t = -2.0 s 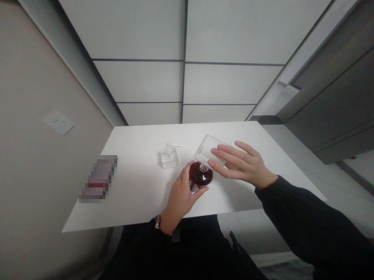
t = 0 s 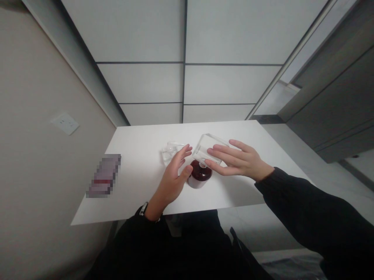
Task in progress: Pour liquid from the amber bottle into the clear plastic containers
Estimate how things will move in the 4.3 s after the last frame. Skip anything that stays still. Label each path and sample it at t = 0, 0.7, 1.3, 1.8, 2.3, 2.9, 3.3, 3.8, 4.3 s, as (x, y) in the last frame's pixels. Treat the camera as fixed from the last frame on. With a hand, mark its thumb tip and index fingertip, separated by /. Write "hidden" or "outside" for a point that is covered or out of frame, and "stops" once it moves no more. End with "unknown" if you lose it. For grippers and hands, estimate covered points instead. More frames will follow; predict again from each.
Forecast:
left hand: (192, 164)/(190, 146) (203, 154)/(203, 141) (203, 157)/(202, 141) (202, 161)/(200, 140) (201, 165)/(199, 140) (200, 169)/(197, 140) (200, 170)/(197, 140) (199, 170)/(196, 140) (203, 168)/(198, 139)
right hand: (214, 158)/(202, 169) (218, 157)/(207, 174) (221, 170)/(224, 137) (215, 168)/(219, 140) (215, 170)/(218, 143) (214, 174)/(217, 148) (215, 174)/(216, 149) (214, 174)/(215, 150) (215, 171)/(216, 146)

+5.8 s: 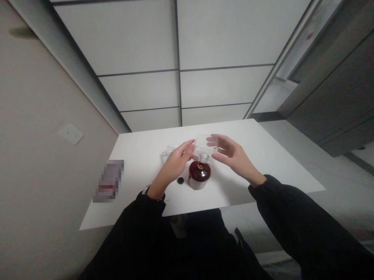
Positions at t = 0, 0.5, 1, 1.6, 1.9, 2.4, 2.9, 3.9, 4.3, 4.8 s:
clear square plastic container: (206, 147) (206, 147) (206, 151) (205, 153) (206, 153) (206, 154) (206, 154) (207, 156) (207, 156) (207, 152)
left hand: (194, 144)/(196, 140) (197, 149)/(194, 139) (196, 158)/(193, 140) (196, 164)/(192, 139) (195, 165)/(192, 139) (195, 168)/(192, 140) (195, 169)/(192, 140) (197, 171)/(193, 141) (197, 172)/(194, 141) (196, 163)/(195, 137)
right hand: (209, 156)/(210, 137) (209, 162)/(211, 134) (211, 171)/(214, 135) (211, 173)/(212, 138) (212, 175)/(212, 140) (211, 177)/(213, 145) (212, 176)/(212, 148) (213, 177)/(212, 154) (213, 177)/(214, 153) (211, 173)/(212, 143)

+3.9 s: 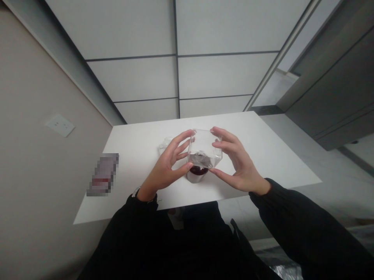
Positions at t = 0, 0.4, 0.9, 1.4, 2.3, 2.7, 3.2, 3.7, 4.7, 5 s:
clear square plastic container: (205, 149) (205, 149) (205, 145) (206, 134) (204, 147) stops
clear square plastic container: (162, 149) (162, 149) (162, 149) (162, 149) (166, 151) (168, 150) (173, 150) stops
left hand: (194, 165)/(191, 132) (194, 165)/(192, 132) (194, 156)/(192, 128) (190, 141)/(193, 129) (172, 155)/(161, 141) (174, 156)/(165, 141) (180, 156)/(172, 142) (181, 157)/(173, 145) (182, 158)/(172, 144) (181, 158)/(174, 146)
right hand: (211, 171)/(212, 146) (212, 171)/(213, 145) (209, 167)/(212, 134) (210, 150)/(212, 125) (210, 138)/(210, 147) (208, 137)/(209, 144) (177, 142)/(173, 134) (175, 148)/(168, 147) (174, 149)/(168, 145) (177, 148)/(166, 149)

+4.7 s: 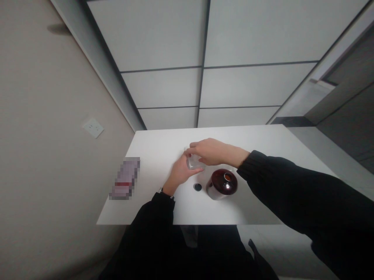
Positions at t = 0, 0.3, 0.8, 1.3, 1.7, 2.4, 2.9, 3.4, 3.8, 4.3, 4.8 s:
white pump dispenser with tube: (195, 153) (194, 154) (194, 154) (200, 147) (206, 146) (203, 146) (218, 143) (216, 143) (218, 141) (220, 149) (220, 149)
left hand: (202, 169)/(193, 153) (202, 169)/(194, 156) (202, 169)/(193, 152) (203, 169)/(195, 152) (203, 169)/(196, 153) (203, 168)/(195, 152) (199, 168)/(192, 153) (195, 169)/(188, 153) (196, 170)/(188, 154) (163, 157)/(162, 146) (194, 172)/(186, 151)
right hand: (197, 159)/(190, 155) (199, 159)/(188, 158) (197, 161)/(186, 154) (205, 149)/(197, 150) (208, 148)/(202, 145) (206, 149)/(200, 146) (219, 146)/(217, 143) (218, 149)/(213, 144) (220, 148)/(214, 140) (232, 152)/(227, 143) (244, 193)/(242, 174)

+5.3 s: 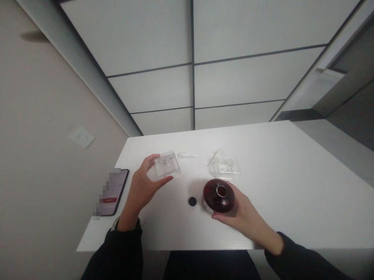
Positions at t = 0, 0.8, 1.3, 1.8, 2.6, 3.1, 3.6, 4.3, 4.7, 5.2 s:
amber bottle: (219, 196) (205, 189) stops
clear square plastic container: (167, 165) (178, 168) (183, 170) (185, 172) (191, 172) stops
left hand: (171, 175)/(159, 157) (181, 179)/(168, 155) (186, 179)/(175, 154) (185, 179)/(182, 157) (187, 175)/(187, 161) (186, 175)/(189, 164) (185, 176)/(190, 164) (183, 176)/(192, 166) (181, 176)/(193, 166) (182, 177)/(196, 165)
right hand: (211, 215)/(213, 183) (201, 209)/(202, 175) stops

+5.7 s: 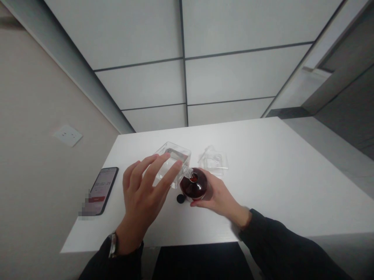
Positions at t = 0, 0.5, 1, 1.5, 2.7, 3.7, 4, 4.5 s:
left hand: (168, 172)/(179, 164) (166, 172)/(179, 167) (170, 173)/(182, 167) (172, 174)/(184, 167) (170, 173)/(186, 168) (169, 173)/(189, 171) (167, 172)/(190, 171) (167, 172)/(193, 172)

